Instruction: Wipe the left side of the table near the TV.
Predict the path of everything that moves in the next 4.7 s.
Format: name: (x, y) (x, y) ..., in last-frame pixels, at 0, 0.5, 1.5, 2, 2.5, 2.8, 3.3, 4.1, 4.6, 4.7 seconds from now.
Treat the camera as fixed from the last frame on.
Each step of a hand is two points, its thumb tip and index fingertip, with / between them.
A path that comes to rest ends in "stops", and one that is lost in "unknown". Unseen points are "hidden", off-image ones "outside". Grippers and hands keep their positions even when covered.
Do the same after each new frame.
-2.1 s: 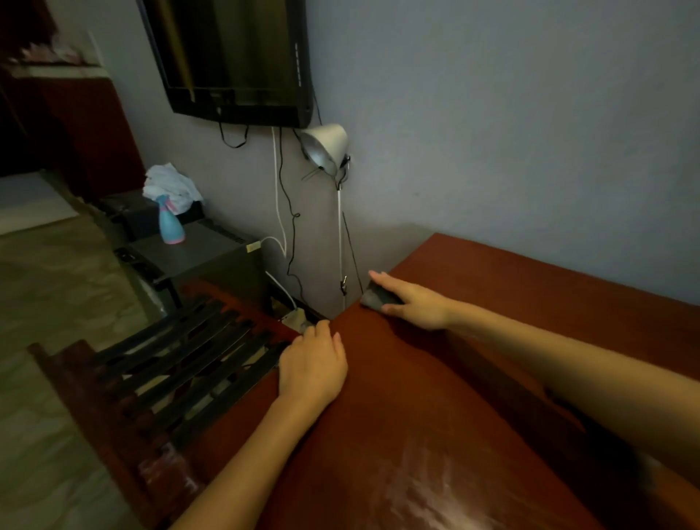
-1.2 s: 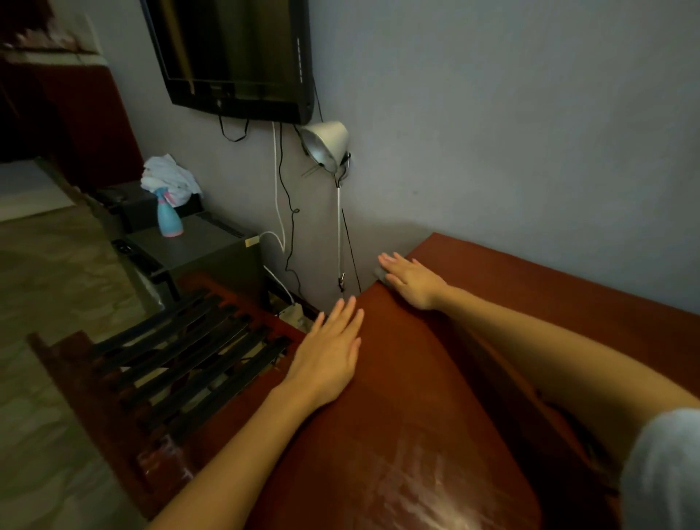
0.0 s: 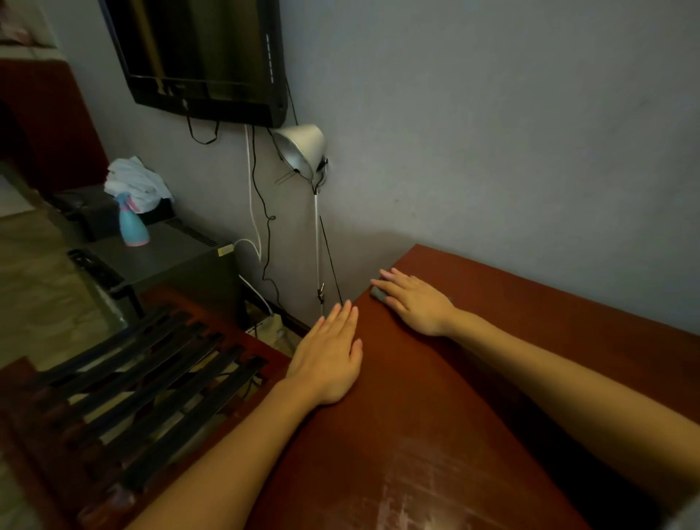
small folded grey cloth: (380, 294) (406, 257) (429, 250) (391, 307) (435, 259) (474, 286) (354, 291) (438, 292) (367, 283) (386, 274)
right hand: (384, 296)/(373, 277) (410, 257)/(404, 247) (433, 249)/(431, 238) (399, 308)/(386, 283) (436, 259)/(438, 246) (477, 289)/(476, 268) (363, 289)/(351, 271) (445, 295)/(443, 272) (372, 282)/(367, 261) (392, 274)/(388, 255)

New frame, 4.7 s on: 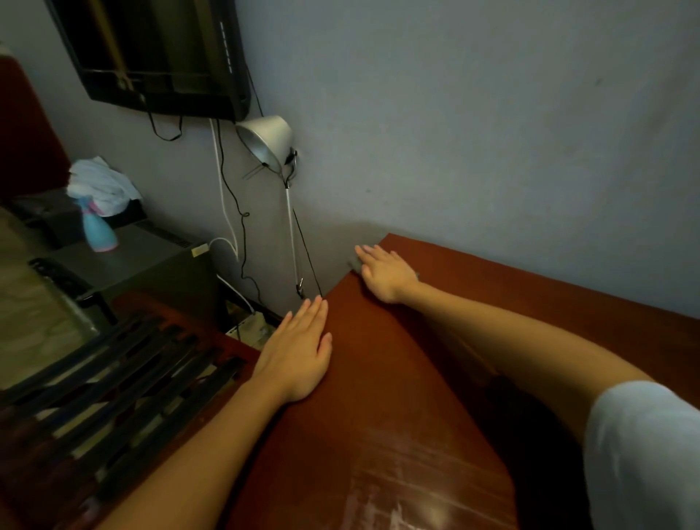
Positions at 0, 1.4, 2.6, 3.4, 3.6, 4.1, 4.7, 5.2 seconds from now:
small folded grey cloth: (358, 266) (373, 360) (211, 461) (267, 457) (236, 433) (268, 502) (272, 419) outside
left hand: (331, 325)/(326, 289) (196, 416)/(202, 373) (196, 438)/(205, 387) (198, 440)/(215, 389) (196, 440)/(213, 389) (197, 437)/(213, 386) (146, 471)/(165, 427) (144, 485)/(163, 436)
right hand: (363, 265)/(359, 246) (377, 365)/(374, 324) (216, 469)/(210, 407) (271, 467)/(272, 401) (241, 439)/(234, 387) (271, 516)/(254, 449) (276, 428)/(280, 375) outside/(132, 477)

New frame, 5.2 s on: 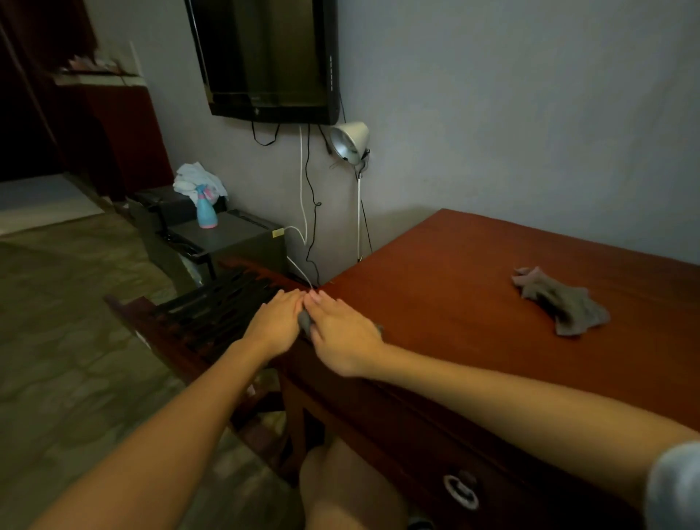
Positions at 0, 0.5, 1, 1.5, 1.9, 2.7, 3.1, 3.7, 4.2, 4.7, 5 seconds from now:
small folded grey cloth: (305, 322) (415, 335) (393, 294) (381, 361) (403, 291) (569, 347) (519, 335) (389, 325) (404, 307) (458, 244) (496, 221)
olive-brown rag: (560, 301) (560, 301) (560, 301) (560, 301) (560, 301) (569, 306) (424, 272) (332, 297) (294, 316) stops
left hand: (304, 305)/(306, 292) (346, 304)/(346, 281) (342, 303)/(346, 283) (343, 304)/(346, 282) (344, 304)/(346, 282) (544, 297)/(584, 282) (421, 270)/(416, 256) (344, 295)/(323, 265) (386, 279)/(379, 253) (422, 259)/(404, 241) (425, 255)/(410, 236)
right hand: (311, 320)/(308, 288) (425, 338)/(420, 299) (401, 299)/(399, 277) (389, 367)/(385, 318) (411, 292)/(406, 268) (575, 348)/(555, 310) (524, 336)/(511, 298) (401, 322)/(385, 296) (414, 308)/(402, 278) (461, 246)/(457, 230) (496, 221)/(502, 214)

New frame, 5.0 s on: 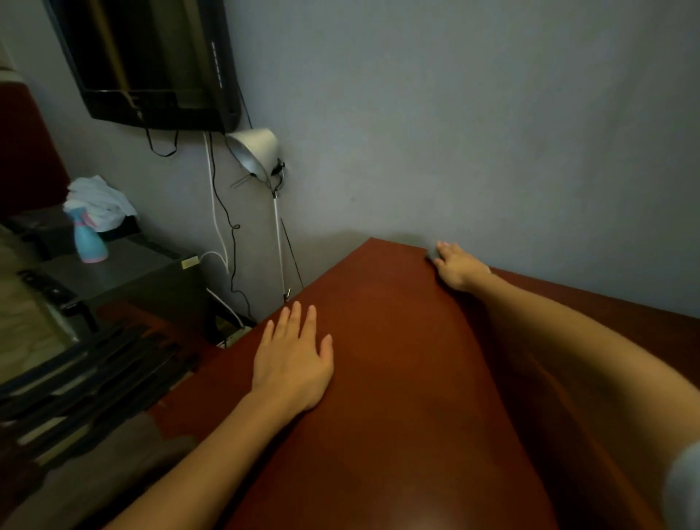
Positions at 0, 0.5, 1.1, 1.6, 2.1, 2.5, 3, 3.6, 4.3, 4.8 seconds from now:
small folded grey cloth: (433, 255) (320, 324) (441, 251) (405, 309) (407, 265) (433, 319) (451, 268) (523, 300) (404, 371) (453, 312)
left hand: (330, 326)/(312, 293) (326, 330)/(307, 298) (329, 326)/(311, 292) (328, 329)/(309, 298) (329, 328)/(311, 296) (329, 330)/(310, 300) (328, 329)/(310, 296) (329, 332)/(310, 300) (328, 332)/(310, 301) (332, 375)/(318, 334)
right hand: (433, 257)/(440, 245) (332, 327)/(318, 299) (444, 252)/(449, 254) (416, 311)/(402, 285) (407, 266)/(414, 253) (442, 323)/(428, 294) (449, 268)/(456, 255) (525, 303)/(523, 283) (416, 371)/(395, 327) (456, 316)/(459, 288)

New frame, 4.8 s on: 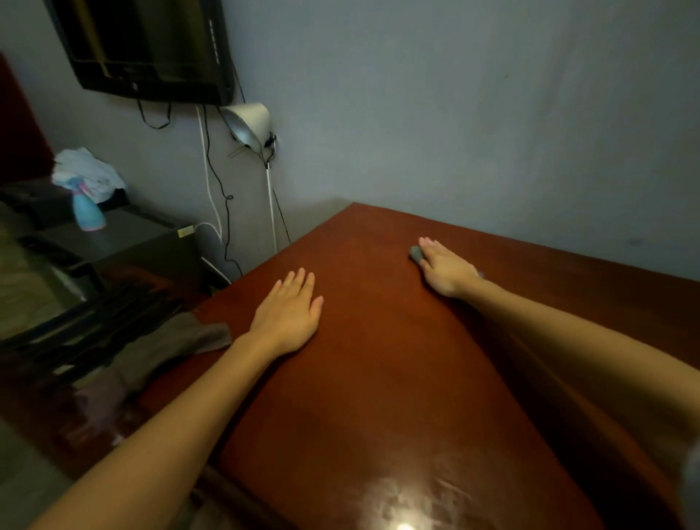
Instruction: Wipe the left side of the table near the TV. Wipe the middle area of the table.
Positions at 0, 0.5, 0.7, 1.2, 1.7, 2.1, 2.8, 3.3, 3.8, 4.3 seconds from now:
small folded grey cloth: (417, 255) (354, 388) (408, 346) (281, 426) (373, 388) outside outside (431, 453) (633, 469) outside
left hand: (323, 293)/(312, 267) (300, 345)/(304, 307) (280, 374)/(291, 329) (270, 373)/(286, 331) (268, 382)/(281, 337) (264, 390)/(274, 343) (335, 418)/(329, 365) (393, 434)/(387, 379) (391, 433)/(387, 378) (387, 431)/(387, 378)
right hand: (418, 256)/(423, 237) (365, 397)/(340, 347) (416, 354)/(397, 316) (293, 433)/(280, 372) (379, 400)/(376, 347) outside/(408, 499) outside (443, 471)/(430, 402) (643, 491)/(623, 420) outside/(448, 464)

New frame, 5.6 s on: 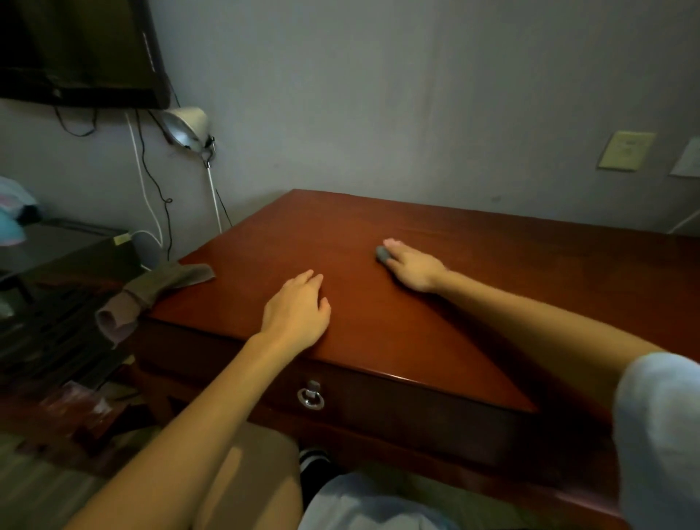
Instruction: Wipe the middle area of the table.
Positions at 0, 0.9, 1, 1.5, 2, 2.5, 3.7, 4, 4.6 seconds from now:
small folded grey cloth: (384, 255) (348, 258) (337, 289) (434, 235) (384, 257) (395, 221) (425, 224) (461, 207) (395, 221)
left hand: (325, 292)/(319, 266) (315, 278)/(304, 255) (314, 276)/(299, 253) (343, 258)/(329, 239) (343, 259)/(329, 239) (362, 252)/(345, 235) (384, 231)/(371, 216) stops
right hand: (380, 254)/(387, 239) (349, 259)/(346, 242) (345, 290)/(330, 264) (431, 232)/(435, 222) (389, 258)/(377, 237) (394, 219)/(398, 210) (427, 223)/(422, 211) (458, 204)/(466, 203) (400, 221)/(394, 207)

